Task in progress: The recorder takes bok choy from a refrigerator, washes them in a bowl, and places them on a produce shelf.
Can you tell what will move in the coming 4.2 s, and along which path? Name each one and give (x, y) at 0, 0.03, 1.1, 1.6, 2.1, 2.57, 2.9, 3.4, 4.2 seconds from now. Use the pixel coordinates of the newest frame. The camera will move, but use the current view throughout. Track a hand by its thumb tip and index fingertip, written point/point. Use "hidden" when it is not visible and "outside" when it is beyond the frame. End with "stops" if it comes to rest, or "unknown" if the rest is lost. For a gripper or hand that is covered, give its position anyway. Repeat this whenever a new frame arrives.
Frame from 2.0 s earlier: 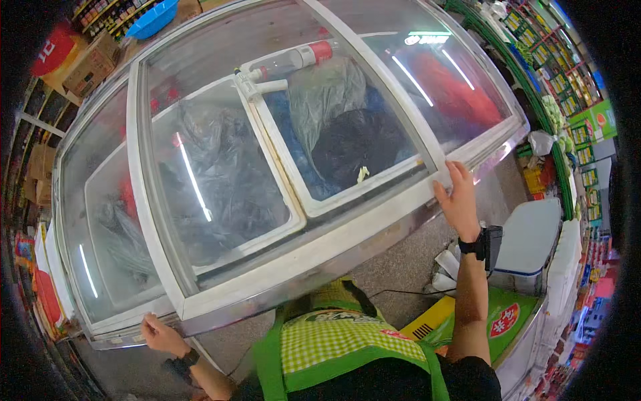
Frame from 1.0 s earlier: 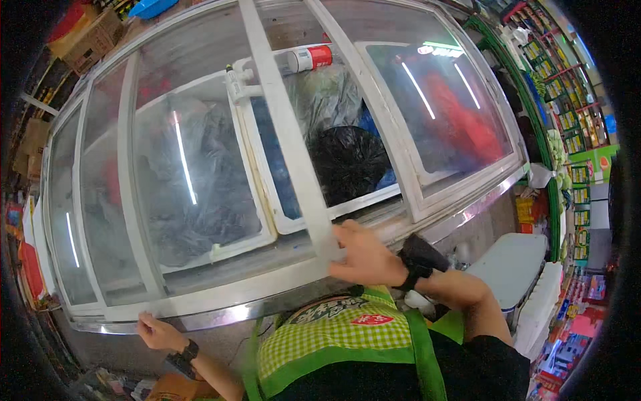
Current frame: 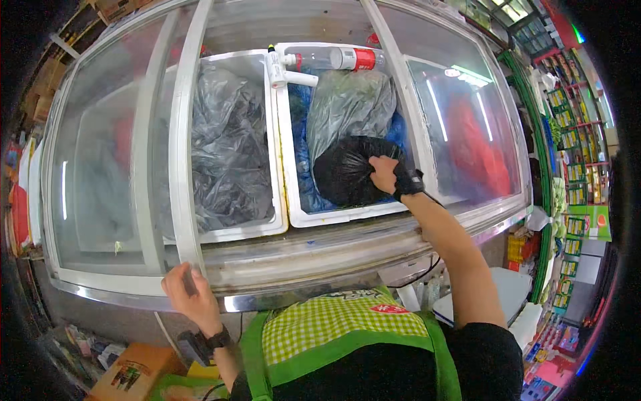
black tied plastic bag: (354, 170) (353, 171) (473, 121) (483, 120) stops
clear bottle with white sprayer: (307, 59) (307, 59) (307, 59) (310, 63) (305, 5) outside (256, 19) (251, 33) (255, 34)
left hand: (193, 273)/(186, 267) (193, 273)/(186, 267) (200, 271)/(189, 266) (203, 275)/(191, 269) (206, 278)/(193, 271) (203, 272)/(192, 266) (202, 275)/(191, 269) (202, 277)/(190, 271) (204, 281)/(193, 277)
right hand: (370, 173)/(371, 165) (369, 170)/(371, 162) (470, 61)/(479, 56) (298, 86)/(300, 80) (321, 2)/outside (293, 4)/outside (267, 23)/(278, 2) (269, 39)/(268, 21) (283, 37)/(281, 20)

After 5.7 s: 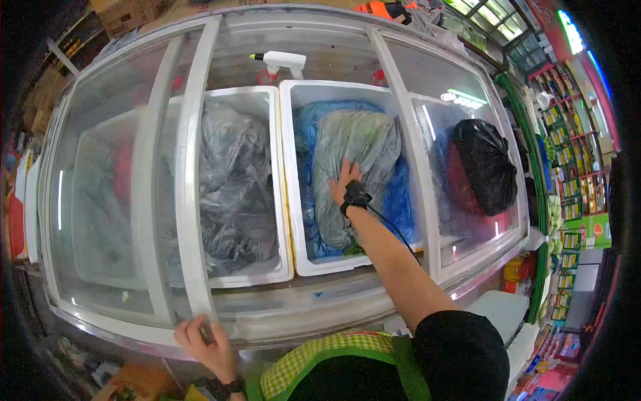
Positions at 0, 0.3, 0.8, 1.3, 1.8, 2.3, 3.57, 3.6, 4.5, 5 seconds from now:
gray bag of garlic stems: (353, 172) (353, 172) (353, 172) (353, 172) (353, 172) (353, 172) (353, 172) (353, 172) (349, 174) (338, 201)
left hand: (213, 326)/(201, 320) (211, 325)/(201, 319) (213, 327)/(202, 322) (212, 325)/(202, 320) (220, 322)/(206, 317) (226, 320)/(205, 314) (223, 333)/(198, 324) (222, 332)/(198, 323) (224, 322)/(205, 315) (224, 316)/(206, 310)
right hand: (327, 181)/(349, 158) (345, 173)/(366, 179) (348, 119)/(367, 107) (341, 135)/(346, 128) (371, 93)/(374, 84) outside (333, 101)/(344, 89) (334, 104)/(345, 92) (358, 169)/(363, 162) (372, 140)/(370, 141)

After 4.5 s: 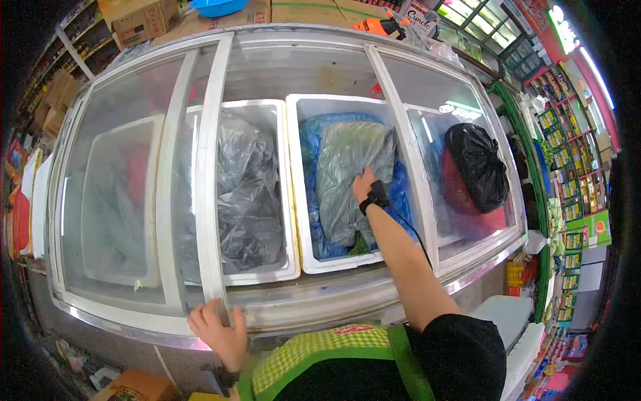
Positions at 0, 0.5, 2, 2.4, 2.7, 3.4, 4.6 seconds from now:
gray bag of garlic stems: (351, 180) (341, 202) (102, 234) stops
blue bag of leafy greens: (393, 195) (393, 195) (393, 195) (393, 195) (353, 186) (350, 186) (353, 207)
left hand: (234, 312)/(216, 304) (235, 305)/(218, 299) (233, 308)/(216, 300) (224, 311)/(210, 303) (221, 314)/(208, 306) (215, 317)/(205, 310) (287, 303)/(283, 297)
right hand: (359, 175)/(363, 169) (371, 146)/(368, 147) (327, 133)/(330, 140) (326, 221)/(334, 213) (369, 212)/(373, 210) (373, 198)/(375, 198) (324, 203)/(321, 204)

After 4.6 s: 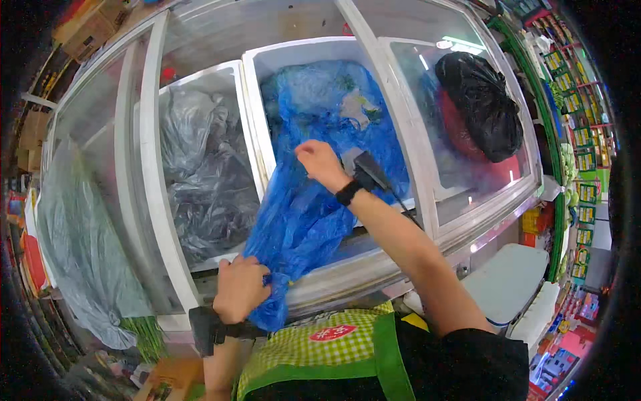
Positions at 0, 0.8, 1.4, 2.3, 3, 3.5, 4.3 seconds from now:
sliding glass freezer lid with handle: (466, 110) (466, 110) (466, 110) (466, 110) (449, 103) (428, 105) (420, 100)
blue bag of leafy greens: (320, 170) (307, 157) (319, 148) (362, 150) stops
left hand: (267, 285)/(263, 278) (260, 299)/(259, 276) (227, 260)/(221, 239) (177, 321)/(169, 311) (246, 298)/(241, 289) (314, 284)/(307, 278) (358, 275)/(314, 286)
right hand: (294, 167)/(293, 168) (206, 184)/(209, 182) (264, 217)/(267, 200) (287, 164)/(289, 152) (515, 142)/(515, 139) (509, 142)/(519, 141) (497, 155)/(501, 154)

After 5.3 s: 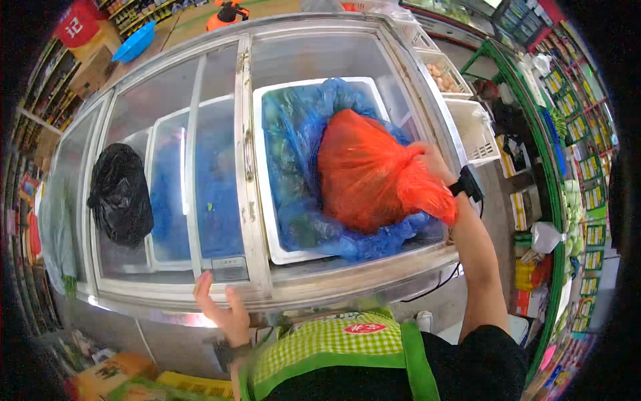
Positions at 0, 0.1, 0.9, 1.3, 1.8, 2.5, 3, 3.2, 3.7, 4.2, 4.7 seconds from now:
red plastic bag of produce: (376, 175) (379, 172) (156, 111) (177, 117) stops
blue bag of bok choy: (306, 165) (306, 165) (306, 165) (306, 165) (341, 167) (329, 186) (320, 194) (312, 194) (308, 194) (300, 199) (300, 199)
single bok choy head: hidden hidden hidden hidden hidden hidden hidden hidden hidden (307, 218) (342, 190)
left hand: (227, 289)/(209, 276) (236, 285)/(218, 272) (235, 298)/(216, 287) (202, 307)/(189, 297) (328, 220)/(325, 195) (171, 239)/(169, 230) (267, 245)/(262, 220) (247, 250)/(237, 224) (240, 253)/(229, 231) (233, 243)/(224, 233) (234, 264)/(229, 259)
right hand: (409, 158)/(404, 156) (403, 143)/(396, 143) (163, 32)/(154, 33) (234, 28)/(243, 12) (355, 226)/(362, 220) (334, 276)/(320, 256) (326, 223)/(326, 219) (306, 174)/(303, 176) (297, 79)/(303, 82) (300, 222)/(288, 205) (341, 190)/(330, 165)

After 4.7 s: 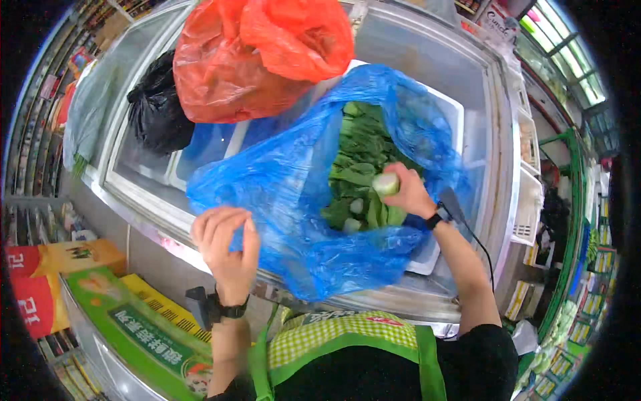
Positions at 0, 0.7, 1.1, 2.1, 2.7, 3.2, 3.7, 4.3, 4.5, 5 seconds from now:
red plastic bag of produce: (258, 55) (258, 55) (258, 55) (258, 55) (258, 55) (258, 55) (258, 55) (258, 55) (254, 31) (240, 17)
single bok choy head: (386, 198) (326, 173) (267, 196) (194, 224) (137, 237) (181, 205) (132, 226) (161, 194) stops
pair of bok choy heads: hidden hidden hidden hidden (368, 127) (384, 175) (115, 184) (187, 178) stops
left hand: (251, 225)/(248, 217) (325, 202)/(326, 176) (284, 229)/(280, 204) (215, 237)/(205, 222) (144, 262)/(146, 238) (194, 220)/(187, 203) (140, 235)/(143, 223) (178, 203)/(172, 190) (179, 205)/(175, 190) (170, 203)/(169, 193)
right hand: (384, 198)/(387, 169) (379, 215)/(373, 194) (362, 156)/(360, 146) (347, 124)/(348, 107) (364, 140)/(363, 118) (407, 193)/(427, 141) (148, 212)/(124, 171) (243, 133)/(247, 134) (259, 86)/(261, 82) (187, 111)/(188, 110)

